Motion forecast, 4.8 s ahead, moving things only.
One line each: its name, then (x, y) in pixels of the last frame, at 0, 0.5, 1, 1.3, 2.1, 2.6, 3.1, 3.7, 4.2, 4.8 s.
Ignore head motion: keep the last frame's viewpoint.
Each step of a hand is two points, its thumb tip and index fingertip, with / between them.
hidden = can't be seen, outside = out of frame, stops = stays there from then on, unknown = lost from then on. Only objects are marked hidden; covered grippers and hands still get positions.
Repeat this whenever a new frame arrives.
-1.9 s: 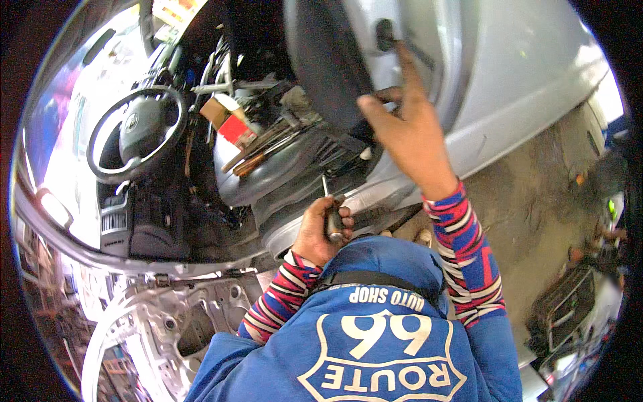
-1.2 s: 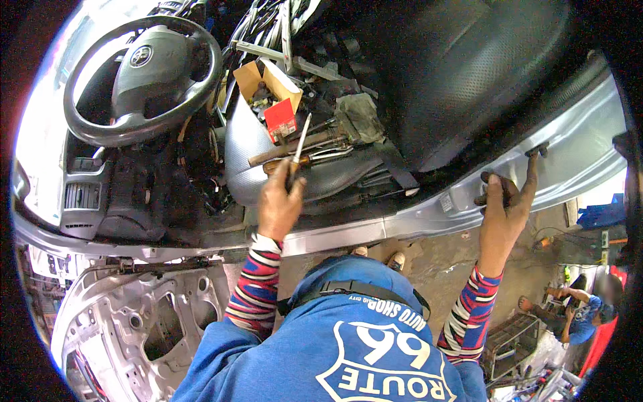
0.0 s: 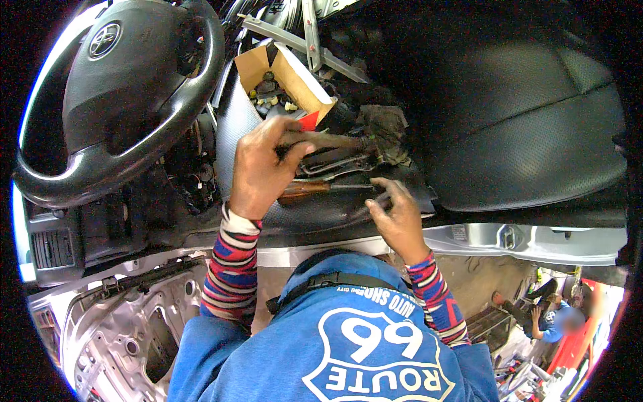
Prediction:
wooden-handled hammer: (327, 142) (329, 131) (310, 168) stops
L-shaped hex key: hidden hidden hidden hidden (479, 256) (523, 236) (529, 238) (521, 235) (526, 222) (520, 232)
left hand: (308, 145)/(296, 131) (314, 130)/(306, 113) (258, 178)/(238, 159) (257, 172)/(237, 158) (469, 266)/(472, 256) (519, 248)/(522, 237) (523, 254)/(519, 247) (505, 245)/(505, 237) (518, 233)/(518, 223) (501, 233)/(502, 228)
right hand: (372, 202)/(377, 183) (344, 175)/(336, 158) (299, 191)/(300, 181) (288, 173)/(290, 160) (493, 253)/(477, 246) (539, 221)/(525, 219) (545, 222)/(531, 222) (546, 225)/(537, 225) (545, 225)/(543, 222) (546, 225)/(545, 219)

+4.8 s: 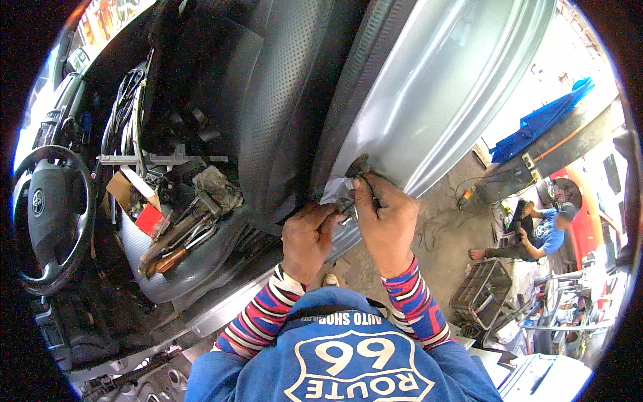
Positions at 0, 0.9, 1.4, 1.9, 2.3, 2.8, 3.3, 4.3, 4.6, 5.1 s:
L-shaped hex key: (347, 206) (390, 206) (382, 205) (379, 209) (375, 207) (395, 206) (391, 203) (389, 206) (388, 207) (388, 211)
left hand: (336, 218)/(337, 212) (370, 187)/(380, 199) (365, 178)/(376, 192) (372, 191)/(378, 207) (372, 189)/(380, 204) (385, 189)/(387, 202) (392, 185)/(389, 202) (389, 197)/(390, 217) (388, 196)/(393, 217) (385, 192)/(395, 210)
right hand: (361, 182)/(363, 177) (425, 220)/(411, 216) (408, 220)/(391, 220) (388, 230)/(389, 221) (382, 234)/(384, 210) (422, 218)/(395, 226) (395, 236)/(385, 235) (422, 223)/(410, 237) (406, 233)/(405, 237) (435, 222)/(398, 247)

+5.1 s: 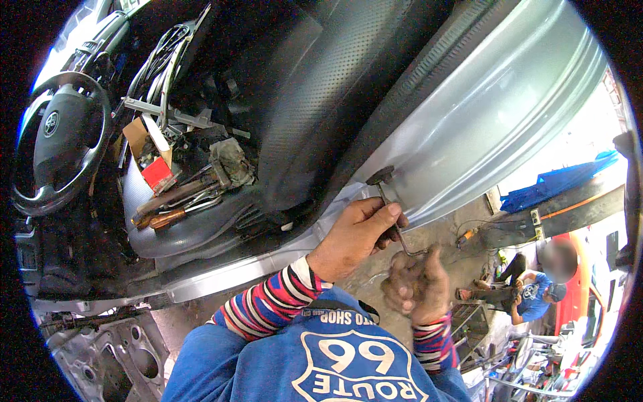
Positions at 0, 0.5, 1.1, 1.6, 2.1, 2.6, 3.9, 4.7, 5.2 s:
L-shaped hex key: (395, 224) (392, 220) (388, 225) (390, 224) (394, 221) (393, 227) (356, 233) (355, 210) (349, 206)
left hand: (397, 205)/(402, 225) (395, 203)/(399, 222) (390, 205)/(396, 219) (392, 205)/(394, 216) (392, 202)/(394, 215) (383, 197)/(384, 209) (347, 233)/(349, 230) (362, 213)/(361, 202) (324, 214)/(329, 201)
right hand: (437, 245)/(396, 261) (426, 246)/(409, 261) (386, 257)/(379, 268) (380, 261)/(375, 269) (401, 253)/(405, 232) (417, 245)/(386, 250) (397, 231)/(377, 238) (377, 197)/(363, 206) (379, 190)/(370, 203)

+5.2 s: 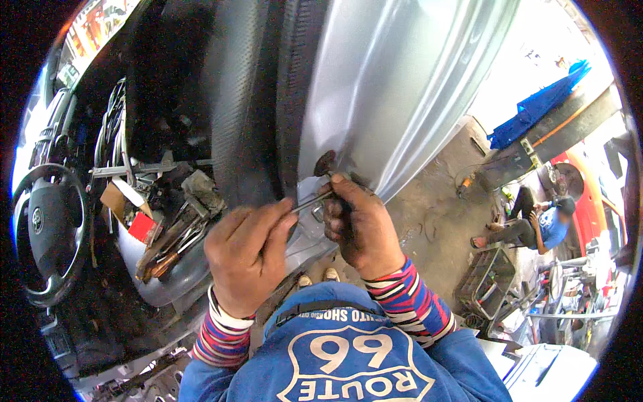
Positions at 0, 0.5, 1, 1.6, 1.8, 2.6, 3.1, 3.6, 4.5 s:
L-shaped hex key: (309, 202) (320, 188) (343, 219) (364, 204) (364, 201) (358, 200) (362, 208) (354, 202) (368, 205)
left hand: (285, 218)/(284, 205) (329, 219)/(324, 213) (316, 203)/(326, 206) (341, 180)/(353, 190) (343, 177)/(353, 188) (354, 180)/(363, 198) (353, 178)/(365, 202) (348, 178)/(364, 198) (371, 190)/(370, 216)
right hand: (338, 175)/(333, 191) (328, 188)/(336, 191) (370, 226)/(363, 238) (396, 210)/(380, 228) (398, 208)/(379, 229) (374, 217)/(368, 223) (395, 229)/(375, 233) (394, 218)/(375, 234) (380, 232)/(383, 218)

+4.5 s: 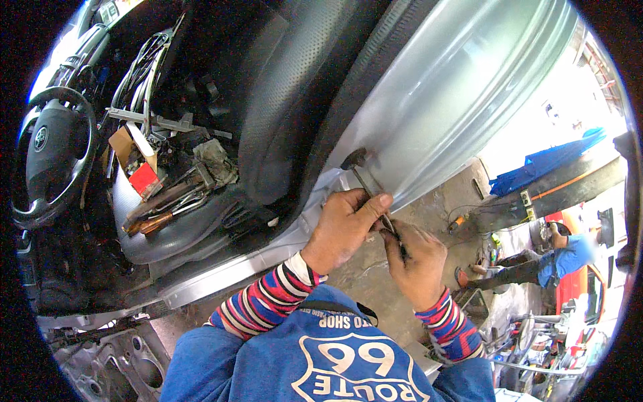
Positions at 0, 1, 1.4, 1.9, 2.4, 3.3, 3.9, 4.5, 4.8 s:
right hand: (386, 236)/(391, 225) (385, 231)/(390, 231) (391, 239)/(398, 227) (392, 236)/(376, 240) (389, 236)/(391, 230) (396, 227)/(381, 233) (410, 229)/(378, 244) (395, 236)/(377, 242) (391, 237)/(394, 227)

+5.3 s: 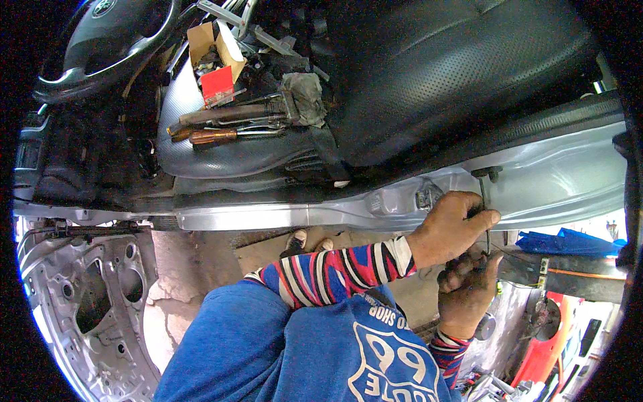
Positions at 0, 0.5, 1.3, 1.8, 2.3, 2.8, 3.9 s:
left hand: (496, 215)/(476, 228) (495, 213)/(475, 226) (487, 207)/(484, 228) (491, 213)/(479, 229) (488, 210)/(475, 229) (487, 202)/(477, 213) (471, 172)/(464, 177)
right hand: (498, 254)/(475, 254) (496, 251)/(486, 246) (488, 259)/(468, 258) (478, 255)/(484, 256) (483, 252)/(482, 251) (485, 253)/(459, 251) (475, 253)/(493, 237)

